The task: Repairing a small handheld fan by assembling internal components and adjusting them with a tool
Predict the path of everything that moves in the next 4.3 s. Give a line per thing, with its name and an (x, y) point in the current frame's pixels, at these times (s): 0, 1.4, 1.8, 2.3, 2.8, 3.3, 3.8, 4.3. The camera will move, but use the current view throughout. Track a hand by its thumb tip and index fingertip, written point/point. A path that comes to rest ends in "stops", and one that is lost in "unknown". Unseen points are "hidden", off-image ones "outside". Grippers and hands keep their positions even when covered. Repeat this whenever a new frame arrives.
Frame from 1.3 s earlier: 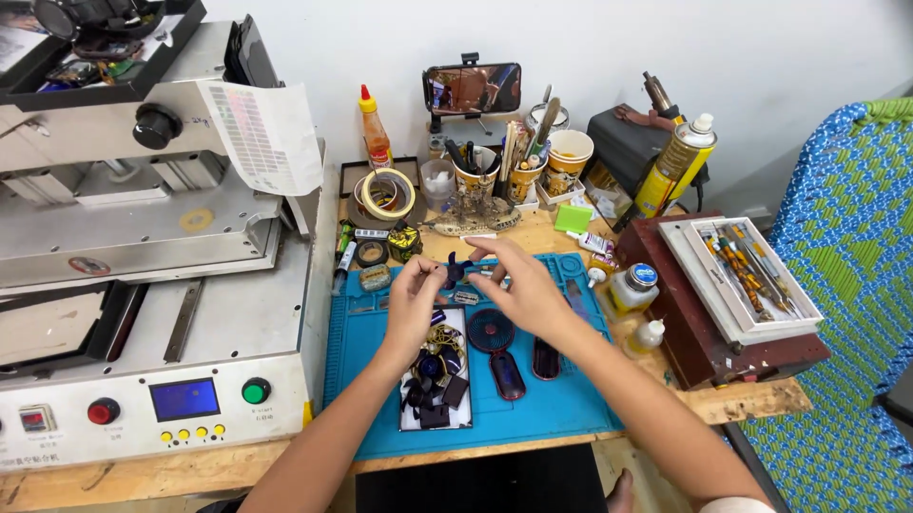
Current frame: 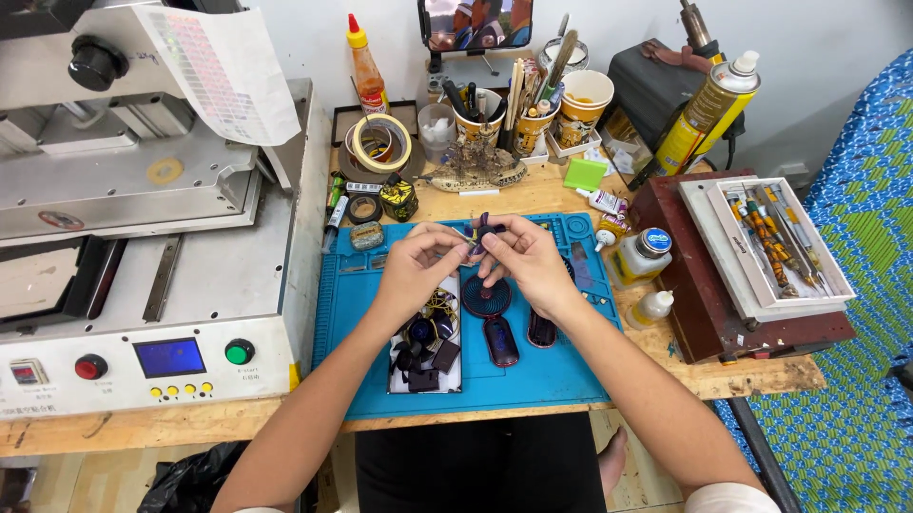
small dark fan blade and motor assembly: (481, 235) (476, 254) (480, 237) (487, 232) (479, 256) (481, 261) (473, 261) (490, 230)
left hand: (463, 249)/(465, 245) (462, 264)/(460, 265) (462, 251)/(464, 254) (474, 262)/(477, 260) (464, 256)/(468, 255) (465, 265)/(467, 268) (462, 273)/(460, 273) (451, 240)/(449, 236)
right hand: (486, 237)/(478, 223) (477, 269)/(464, 252) (484, 241)/(470, 226) (496, 230)/(478, 219) (490, 250)/(472, 235) (485, 272)/(469, 255) (480, 273)/(466, 257) (493, 238)/(482, 214)

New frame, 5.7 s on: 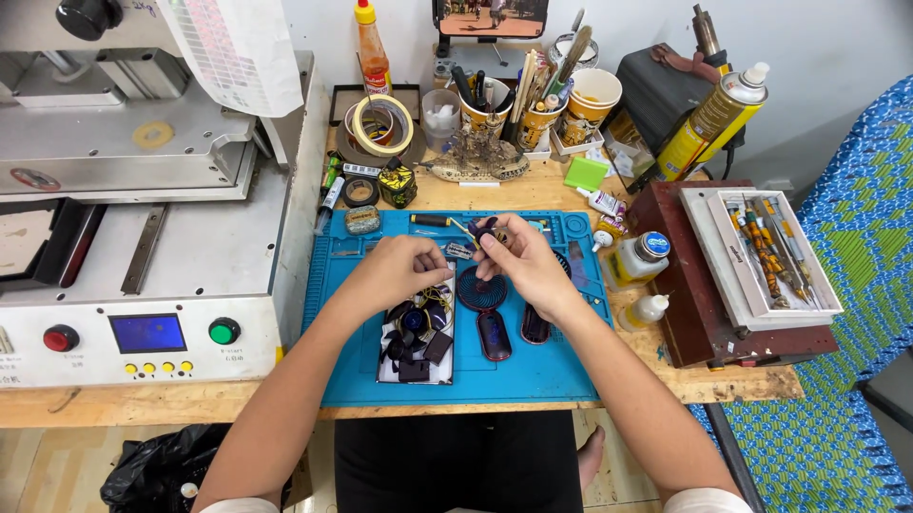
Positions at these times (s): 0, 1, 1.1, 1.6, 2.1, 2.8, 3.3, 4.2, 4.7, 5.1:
small dark fan blade and motor assembly: (484, 232) (475, 247) (477, 242) (491, 233) (466, 270) (483, 240) (478, 269) (483, 239) (489, 234) (473, 264)
left hand: (445, 277)/(444, 273) (459, 250)/(465, 243) (460, 253)/(464, 245) (466, 264)/(470, 260) (458, 253)/(464, 250) (463, 256)/(468, 254) (458, 254)/(464, 251) (466, 256)/(470, 252) (460, 251)/(460, 242) (464, 256)/(470, 253)
right hand: (485, 236)/(478, 226) (472, 255)/(462, 253) (478, 249)/(466, 247) (496, 233)/(484, 226) (474, 269)/(467, 242) (483, 242)/(472, 238) (479, 273)/(466, 261) (481, 245)/(470, 234) (493, 235)/(478, 225) (487, 255)/(469, 249)

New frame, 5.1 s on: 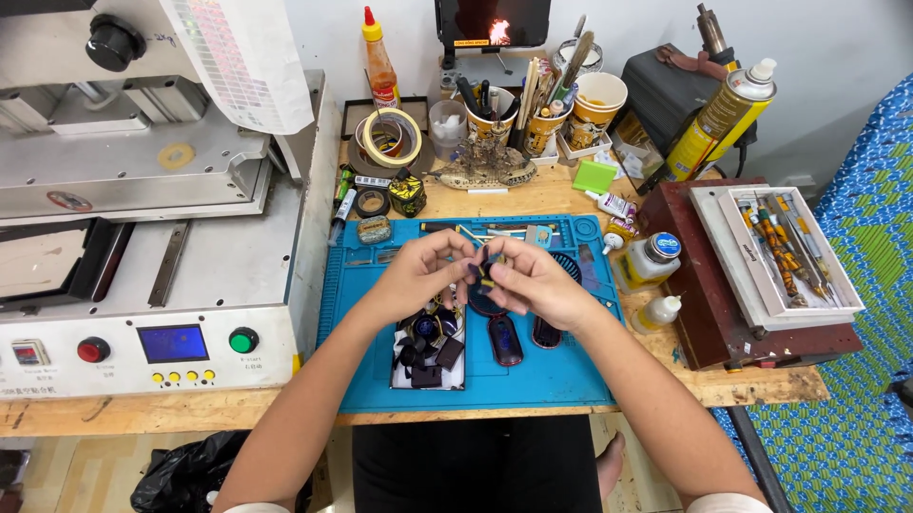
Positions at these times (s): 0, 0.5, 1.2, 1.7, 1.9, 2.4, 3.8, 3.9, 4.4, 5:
small dark fan blade and motor assembly: (482, 269) (480, 276) (498, 239) (498, 252) (482, 268) (485, 265) (506, 230) (504, 233) (483, 271) (493, 260)
left hand: (473, 262)/(478, 259) (464, 261)/(472, 259) (471, 253)/(481, 234) (474, 263)/(477, 258) (470, 259)/(475, 257) (467, 247)/(467, 249) (473, 254)/(472, 254) stops
right hand: (495, 260)/(478, 255) (475, 285)/(466, 270) (494, 244)/(484, 233) (501, 253)/(484, 243) (482, 273)/(468, 246) (477, 274)/(465, 251) (510, 229)/(498, 227) (508, 232)/(496, 229) (482, 274)/(473, 260) (482, 265)/(469, 265)

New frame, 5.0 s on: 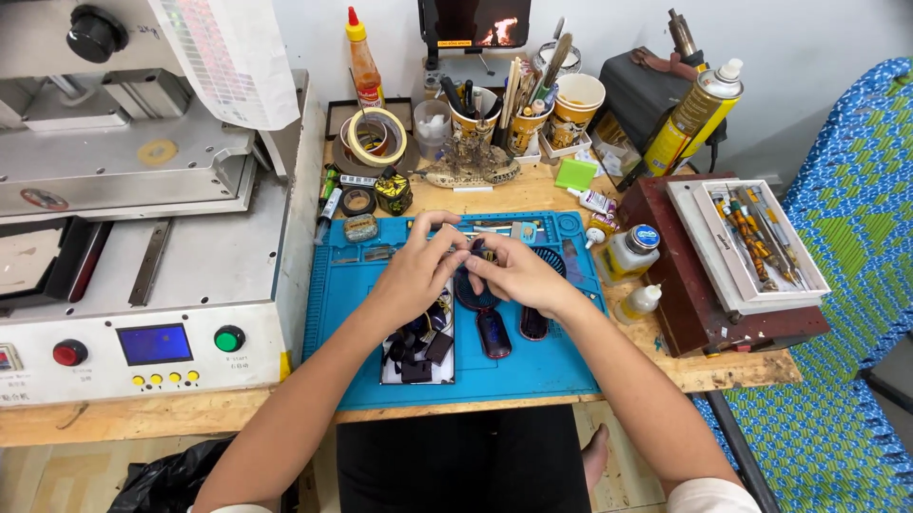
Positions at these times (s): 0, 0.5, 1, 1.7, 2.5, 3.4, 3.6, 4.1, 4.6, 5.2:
small dark fan blade and motor assembly: (481, 254) (484, 234) (499, 222) (468, 276) (477, 262) (478, 271) (480, 266) (480, 258) (475, 246) (484, 235)
left hand: (464, 251)/(461, 253) (465, 255)/(466, 245) (485, 270)/(484, 268) (467, 271)/(468, 269) (462, 265)/(462, 260) (461, 265)/(464, 265) (458, 262)/(460, 263) (460, 263)/(459, 260) (457, 249)/(457, 246) (426, 218)/(433, 216)
right hand: (470, 259)/(457, 259) (490, 228)/(475, 223) (506, 215)/(487, 214) (470, 288)/(461, 259) (474, 264)/(466, 256) (470, 283)/(463, 261) (472, 280)/(463, 257) (470, 271)/(459, 251) (469, 257)/(461, 243) (479, 239)/(474, 224)

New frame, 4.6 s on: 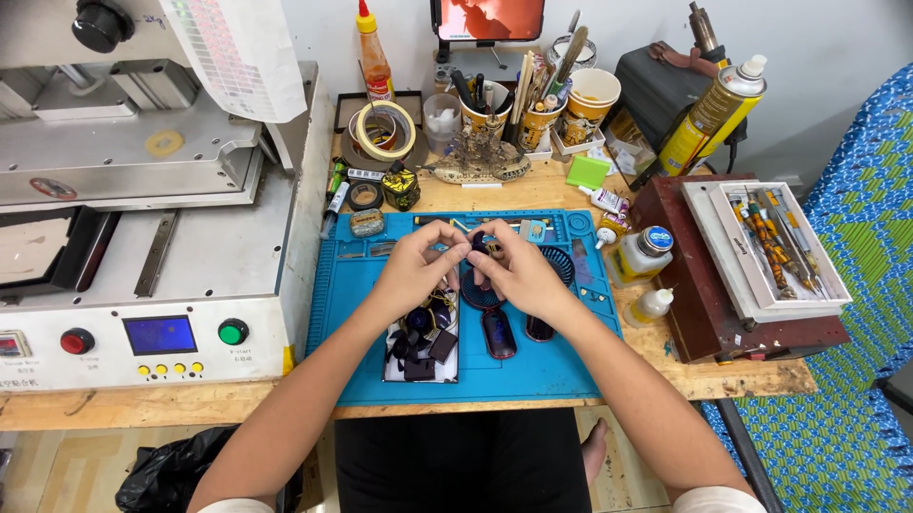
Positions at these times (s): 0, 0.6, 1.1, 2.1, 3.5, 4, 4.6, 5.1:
small dark fan blade and motor assembly: (482, 245) (492, 234) (489, 232) (458, 298) (476, 257) (477, 253) (489, 234) (473, 265)
left hand: (464, 248)/(463, 245) (432, 216)/(440, 213) (441, 296)/(437, 282) (441, 294)/(435, 291) (440, 250)/(442, 252) (457, 253)/(458, 250) (469, 272)/(471, 269) (453, 251)/(459, 249)
right hand: (476, 256)/(468, 242) (487, 239)/(482, 223) (484, 242)/(475, 225) (457, 303)/(449, 302) (468, 266)/(464, 265) (470, 263)/(472, 227) (496, 234)/(486, 228) (465, 280)/(460, 240)

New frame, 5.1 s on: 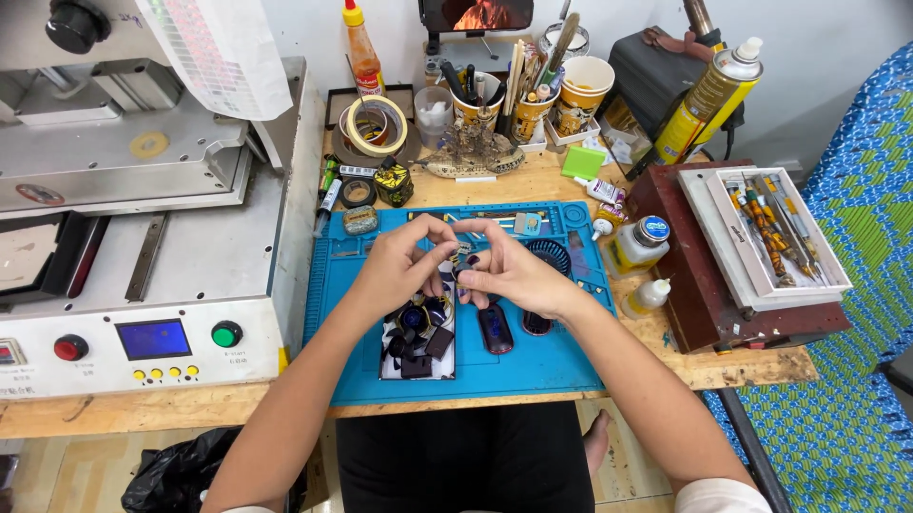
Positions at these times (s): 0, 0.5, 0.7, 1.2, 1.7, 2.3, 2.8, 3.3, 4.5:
small dark fan blade and motor assembly: (468, 259) (483, 231) (466, 254) (470, 262) (486, 226) (481, 241) (470, 271) (467, 270) (441, 293)
white tray of fan parts: (418, 323) (418, 323) (418, 323) (418, 323) (418, 323) (418, 323) (418, 323) (418, 323) (373, 323)
left hand: (446, 246)/(453, 244) (454, 246)/(455, 245) (454, 252)/(454, 252) (451, 251)/(453, 253) (456, 250)/(458, 251) (455, 253)/(455, 255) (454, 264)/(457, 269) (433, 249)/(436, 236) (364, 256)/(373, 252)
right hand: (460, 275)/(454, 235) (483, 233)/(471, 220) (471, 261)/(457, 242) (462, 272)/(457, 272) (485, 230)/(475, 225) (472, 248)/(465, 240) (466, 284)/(456, 273) (465, 286)/(458, 276) (441, 298)/(433, 289)

